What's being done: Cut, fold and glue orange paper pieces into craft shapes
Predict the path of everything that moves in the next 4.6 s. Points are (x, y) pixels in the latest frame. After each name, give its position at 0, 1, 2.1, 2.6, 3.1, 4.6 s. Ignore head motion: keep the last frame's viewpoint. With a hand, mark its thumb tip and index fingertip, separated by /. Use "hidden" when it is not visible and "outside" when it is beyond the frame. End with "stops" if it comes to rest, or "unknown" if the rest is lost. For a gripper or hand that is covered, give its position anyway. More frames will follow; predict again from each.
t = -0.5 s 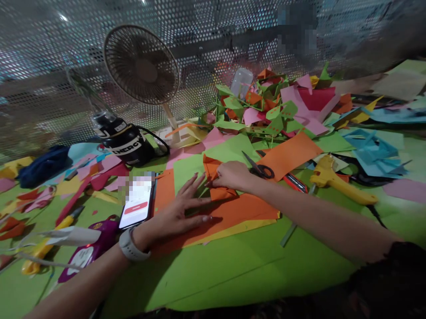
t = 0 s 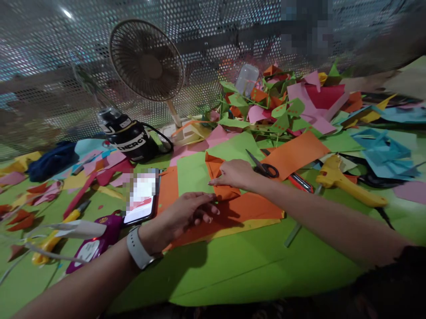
left hand: (219, 197)/(218, 204) (219, 199)/(220, 207) (228, 231)/(224, 196) stops
right hand: (207, 182)/(224, 179) (208, 184)/(224, 180) (209, 171)/(229, 181) unknown

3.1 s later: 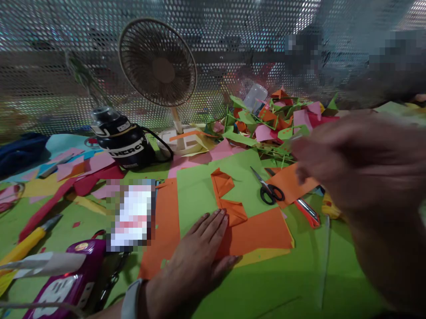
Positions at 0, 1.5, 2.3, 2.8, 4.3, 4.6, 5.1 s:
folded orange paper piece: (226, 197) (224, 197) (224, 196) (224, 197) (225, 194) (225, 199) (224, 207)
left hand: (236, 260)/(232, 217) (232, 260)/(231, 218) (238, 269)/(232, 221) (233, 267)/(229, 218) (211, 243)/(227, 229) (204, 198)/(201, 182) (218, 179)/(222, 181)
right hand: (289, 161)/(299, 180) (235, 251)/(228, 217) (236, 248)/(233, 214) (226, 257)/(226, 215) (220, 179)/(221, 164) (218, 173)/(216, 173) (235, 187)/(217, 172)

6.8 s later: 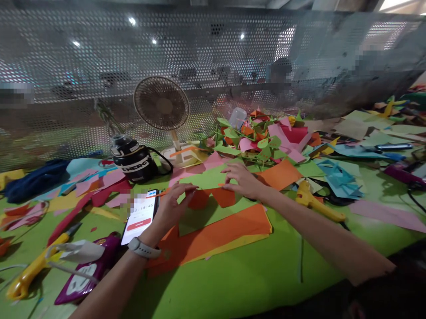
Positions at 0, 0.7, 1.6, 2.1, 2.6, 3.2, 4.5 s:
folded orange paper piece: (211, 197) (209, 193) (205, 197) (203, 197) (202, 197) (189, 211) (189, 215)
yellow hot glue gun: (310, 197) (310, 197) (310, 197) (309, 199) (346, 191) (209, 204) (211, 210)
left hand: (194, 192)/(198, 190) (176, 182)/(180, 176) (191, 198)/(189, 198) (194, 205)/(188, 208) (192, 204)/(188, 206) (182, 191)/(182, 207) (185, 193)/(177, 210)
right hand: (221, 188)/(226, 187) (256, 186)/(254, 187) (345, 209)/(341, 200) (317, 211)/(315, 196) (328, 196)/(326, 199) (209, 217)/(209, 213) (209, 224)/(203, 212)

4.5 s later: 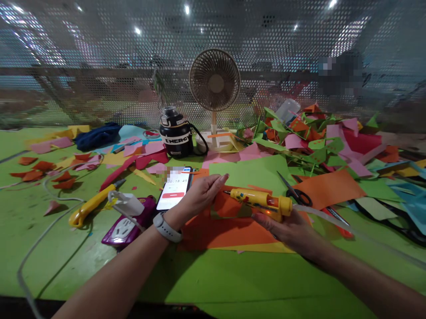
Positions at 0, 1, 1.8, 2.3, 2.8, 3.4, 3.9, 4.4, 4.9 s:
folded orange paper piece: (231, 201) (240, 200) (246, 193) (243, 192) (239, 191) (229, 184) (227, 180) (232, 183) (239, 188)
yellow hot glue gun: (261, 202) (258, 210) (327, 217) (375, 224) stops
small green paper circle: (199, 234) (199, 234) (199, 234) (199, 234) (199, 234) hidden hidden (227, 198) (238, 198)
left hand: (228, 177)/(215, 192) (228, 180)/(218, 196) (227, 177)/(217, 189) (223, 176)/(214, 187) (221, 173)/(212, 186) (215, 167)/(208, 181) (214, 167)/(209, 182) (218, 168)/(212, 185) (225, 173)/(216, 190)
right hand: (252, 217)/(242, 203) (250, 222)/(255, 224) (336, 229)/(334, 217) (384, 234)/(377, 224) (250, 263)/(241, 222) (194, 258)/(203, 224) (210, 222)/(204, 206) (233, 199)/(227, 203) (238, 200)/(233, 204)

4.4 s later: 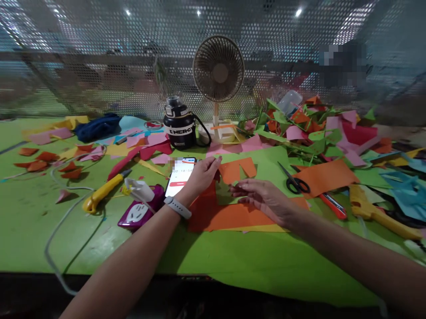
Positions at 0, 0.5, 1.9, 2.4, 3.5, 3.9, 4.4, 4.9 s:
folded orange paper piece: (238, 171) (243, 175) (246, 191) (247, 181) stops
small green paper circle: (234, 184) (243, 185) (241, 176) (247, 176) hidden hidden hidden hidden
left hand: (223, 157)/(218, 173) (231, 162)/(222, 178) (243, 171)/(233, 185) (237, 165)/(232, 179) (240, 167)/(237, 176) (239, 168)/(235, 178) (239, 167)/(235, 176) (238, 166)/(234, 175)
right hand: (239, 186)/(233, 189) (243, 186)/(238, 190) (245, 184)/(239, 176) (254, 177)/(247, 170) (255, 180)/(236, 168) (257, 182)/(236, 169) (254, 184)/(236, 170) (254, 185)/(237, 171)

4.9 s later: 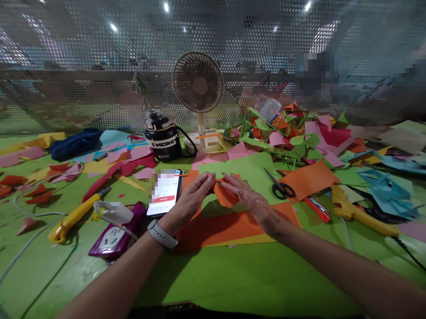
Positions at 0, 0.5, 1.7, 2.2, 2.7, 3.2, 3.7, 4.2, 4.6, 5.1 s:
folded orange paper piece: (228, 191) (228, 192) (229, 200) (232, 199) stops
left hand: (219, 178)/(217, 186) (220, 177)/(217, 188) (228, 198)/(221, 199) (221, 184)/(220, 185) (229, 190)/(224, 194) stops
right hand: (236, 196)/(219, 182) (234, 198)/(219, 184) (229, 206)/(222, 181) (236, 190)/(230, 177) (239, 185)/(235, 179) (236, 188)/(233, 184) (236, 186)/(232, 187) (236, 187)/(232, 188) (236, 188)/(232, 189) (238, 186)/(237, 183)

